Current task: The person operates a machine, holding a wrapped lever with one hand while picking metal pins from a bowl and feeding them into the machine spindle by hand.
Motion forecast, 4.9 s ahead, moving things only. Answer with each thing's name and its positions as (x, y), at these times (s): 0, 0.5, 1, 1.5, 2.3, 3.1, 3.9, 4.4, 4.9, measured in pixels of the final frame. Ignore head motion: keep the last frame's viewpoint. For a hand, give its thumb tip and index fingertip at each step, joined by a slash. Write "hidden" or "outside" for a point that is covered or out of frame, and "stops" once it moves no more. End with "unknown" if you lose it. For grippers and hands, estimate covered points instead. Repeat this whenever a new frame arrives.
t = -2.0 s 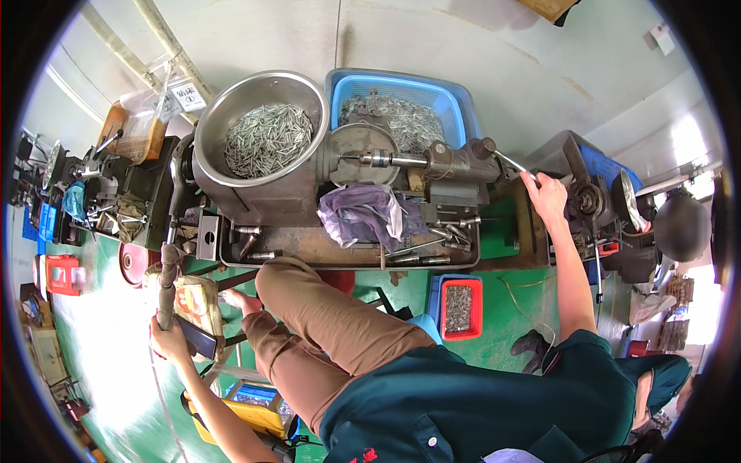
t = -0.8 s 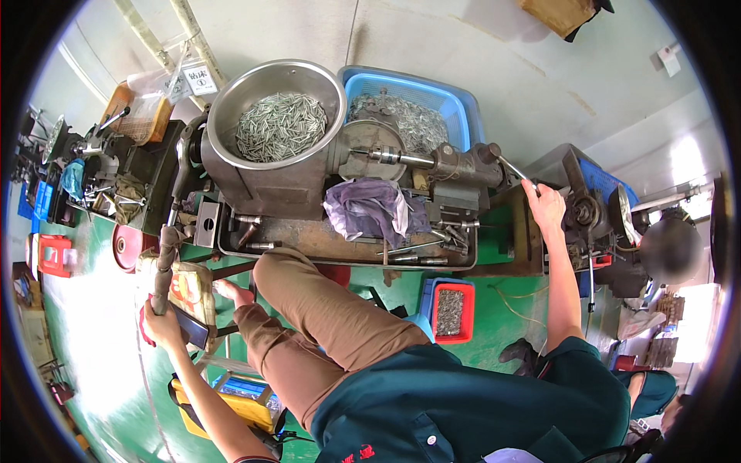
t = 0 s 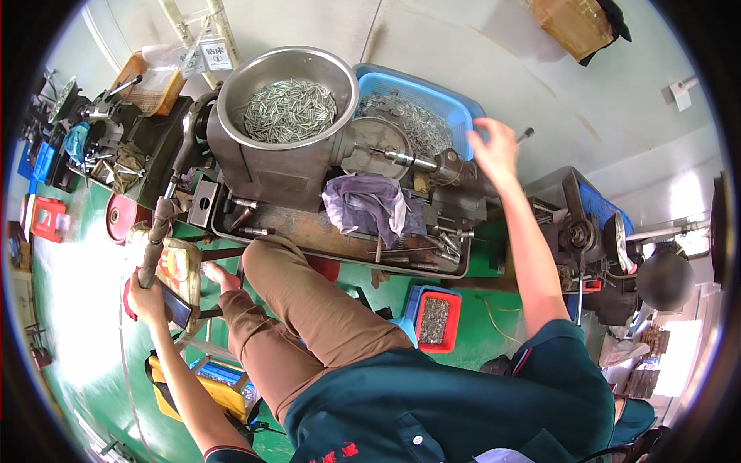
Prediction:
cloth-wrapped lever: (157, 231) (164, 232) (190, 237) stops
small metal pin: hidden hidden hidden hidden (305, 110) (356, 116) (358, 137) stops
left hand: (150, 277)/(137, 270) (156, 279)/(146, 278) (192, 293)/(180, 290) stops
right hand: (473, 133)/(480, 124) (372, 143)/(376, 141) (367, 148)/(369, 146) (372, 143)/(370, 138) (309, 112)/(316, 102) (364, 117)/(361, 112) (365, 142)/(362, 136) (366, 147)/(363, 143) (364, 147)/(363, 142)

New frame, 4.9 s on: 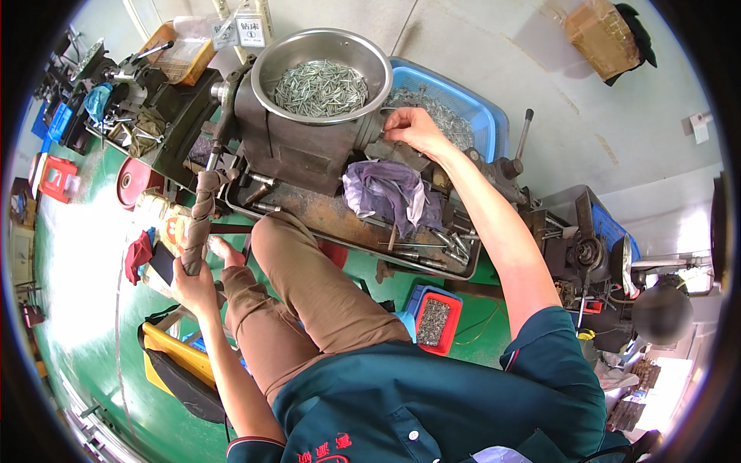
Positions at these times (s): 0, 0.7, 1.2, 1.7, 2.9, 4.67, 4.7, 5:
left hand: (197, 260)/(187, 259) (196, 260)/(185, 259) (193, 258)/(181, 257) (192, 258)/(181, 256) (182, 255)/(171, 251) stops

